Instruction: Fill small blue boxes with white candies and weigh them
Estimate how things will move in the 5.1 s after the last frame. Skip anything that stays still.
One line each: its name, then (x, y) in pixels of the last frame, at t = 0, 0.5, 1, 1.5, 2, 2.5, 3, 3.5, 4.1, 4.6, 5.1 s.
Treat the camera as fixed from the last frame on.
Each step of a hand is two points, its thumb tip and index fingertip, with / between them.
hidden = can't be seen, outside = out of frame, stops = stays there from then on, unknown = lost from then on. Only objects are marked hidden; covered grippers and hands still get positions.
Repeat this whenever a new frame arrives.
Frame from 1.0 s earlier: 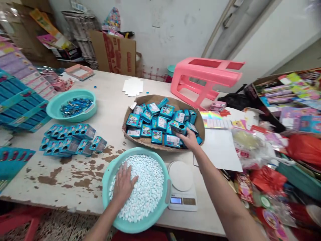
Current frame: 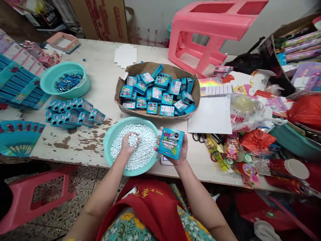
small blue candy box: (171, 143) (141, 144) (138, 144) (137, 145) (135, 145) (136, 143) (138, 141) (166, 144) (142, 145) (137, 144) (137, 144)
handful of white candies: (133, 140) (126, 137) (125, 138) (124, 141) (122, 141) (124, 139) hidden hidden hidden hidden hidden
left hand: (132, 134)/(134, 134) (124, 126)/(127, 130) (124, 125)/(126, 130) (122, 126)/(124, 132) (120, 126)/(124, 132) (123, 124)/(127, 129) (125, 124)/(129, 128) (152, 143)/(152, 138) (131, 132)/(131, 134) (122, 127)/(123, 132) (125, 125)/(127, 132)
right hand: (184, 134)/(161, 132) (138, 148)/(143, 141) (135, 149)/(138, 142) (132, 150)/(136, 143) (131, 149)/(134, 142) (132, 148)/(135, 141) (133, 145)/(137, 138) (160, 148)/(167, 141) (140, 148)/(144, 142) (132, 149)/(136, 143) (133, 149)/(137, 142)

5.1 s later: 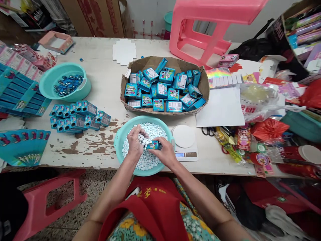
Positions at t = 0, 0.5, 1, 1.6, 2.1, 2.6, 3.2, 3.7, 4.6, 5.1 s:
small blue candy box: (103, 118) (103, 118) (103, 118) (100, 119) (99, 106) stops
small blue candy box: (152, 145) (153, 145) (150, 142) (153, 142) (153, 139) (148, 136) (185, 135) stops
small blue candy box: hidden hidden hidden hidden hidden hidden hidden (200, 98) (187, 147) (214, 158)
left hand: (140, 126)/(142, 133) (141, 127)/(143, 135) (133, 123)/(137, 129) (106, 123)/(103, 118) (97, 104)/(95, 100) (104, 125)/(107, 125) (131, 132)/(133, 131) (204, 101)/(201, 100) (150, 132)/(148, 130) (156, 132)/(154, 136)
right hand: (149, 150)/(152, 142) (149, 149)/(151, 142) (147, 146)/(150, 139) (149, 144)/(154, 137) (147, 140)/(155, 136) (143, 137)/(150, 132) (184, 136)/(191, 133) (207, 145)/(210, 138) (188, 151)/(190, 141) (216, 157)/(220, 153)

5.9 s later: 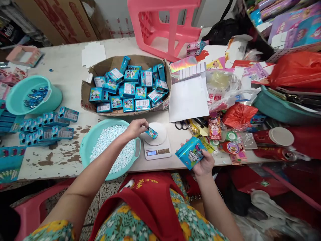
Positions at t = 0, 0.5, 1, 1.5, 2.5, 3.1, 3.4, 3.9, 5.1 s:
small blue candy box: (151, 133) (151, 133) (150, 132) (76, 128) (65, 128) stops
small blue candy box: (191, 153) (194, 153) (189, 154) (169, 148) (133, 156) (115, 155) (104, 160) (101, 155) (102, 152)
left hand: (146, 129)/(149, 128) (146, 129)/(150, 129) (139, 134)/(143, 126) (77, 135)/(68, 129) (109, 144)/(105, 143) (94, 142)/(100, 145) (75, 147)/(83, 148) (75, 138)/(81, 141) (81, 133)/(84, 139)
right hand: (202, 149)/(194, 140) (215, 146)/(197, 134) (205, 144)/(184, 139) (175, 143)/(174, 141) (135, 148)/(138, 144) (110, 159)/(117, 149) (101, 163)/(103, 156) (96, 158)/(99, 151) (99, 153)/(101, 146)

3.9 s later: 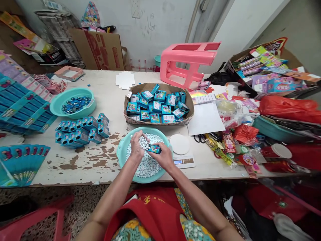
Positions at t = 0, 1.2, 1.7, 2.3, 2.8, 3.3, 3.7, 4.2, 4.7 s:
small blue candy box: (154, 149) (154, 149) (154, 149) (171, 147) (157, 150) (153, 151) stops
left hand: (143, 131)/(143, 135) (149, 127)/(148, 133) (150, 128)/(151, 132) (160, 139)/(159, 139) (144, 136)/(143, 140) (143, 133)/(143, 138) (145, 131)/(145, 137) (147, 129)/(148, 135) (144, 127)/(145, 134)
right hand: (150, 152)/(152, 146) (152, 148)/(153, 143) (152, 149)/(153, 143) (169, 145)/(172, 139) (157, 151)/(158, 145) (151, 154)/(152, 147) (153, 152)/(153, 146) (154, 150)/(154, 144) (151, 150)/(152, 143)

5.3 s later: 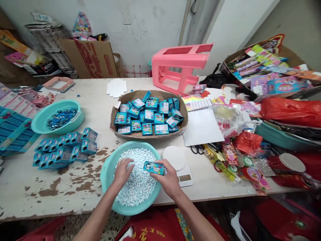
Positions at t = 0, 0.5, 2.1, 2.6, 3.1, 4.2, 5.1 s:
small blue candy box: (154, 168) (177, 152) stops
small blue candy box: (147, 129) (150, 125) (213, 201) (210, 182) (159, 175) (137, 170) (149, 175)
left hand: (134, 160)/(132, 161) (165, 125)/(159, 125) (133, 159)/(134, 162) (130, 157)/(133, 159) (131, 157)/(132, 161) (124, 152)/(126, 159) (139, 161)/(136, 160)
right hand: (152, 173)/(156, 164) (178, 153)/(183, 146) (212, 200)/(221, 194) (208, 186)/(212, 182) (158, 183)/(163, 174) (134, 176)/(138, 169) (148, 181)/(153, 172)

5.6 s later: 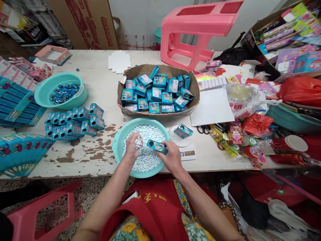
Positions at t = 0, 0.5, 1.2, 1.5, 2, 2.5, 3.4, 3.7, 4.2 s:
small blue candy box: (157, 147) (151, 150) (153, 146) (150, 145) (148, 147) (160, 154) (153, 146) (156, 145) (208, 146)
left hand: (140, 134)/(140, 138) (137, 128)/(138, 139) (139, 126)/(142, 133) (141, 127)/(143, 133) (139, 127)/(142, 131) (152, 142)/(148, 145) (142, 126)/(144, 137) (139, 122)/(141, 131) (183, 130)/(182, 129)
right hand: (157, 151)/(159, 145) (150, 154)/(153, 148) (151, 151)/(154, 145) (151, 150)/(154, 145) (149, 151)/(151, 145) (161, 159)/(165, 152) (153, 150)/(155, 144) (157, 150)/(160, 143) (208, 150)/(213, 147)

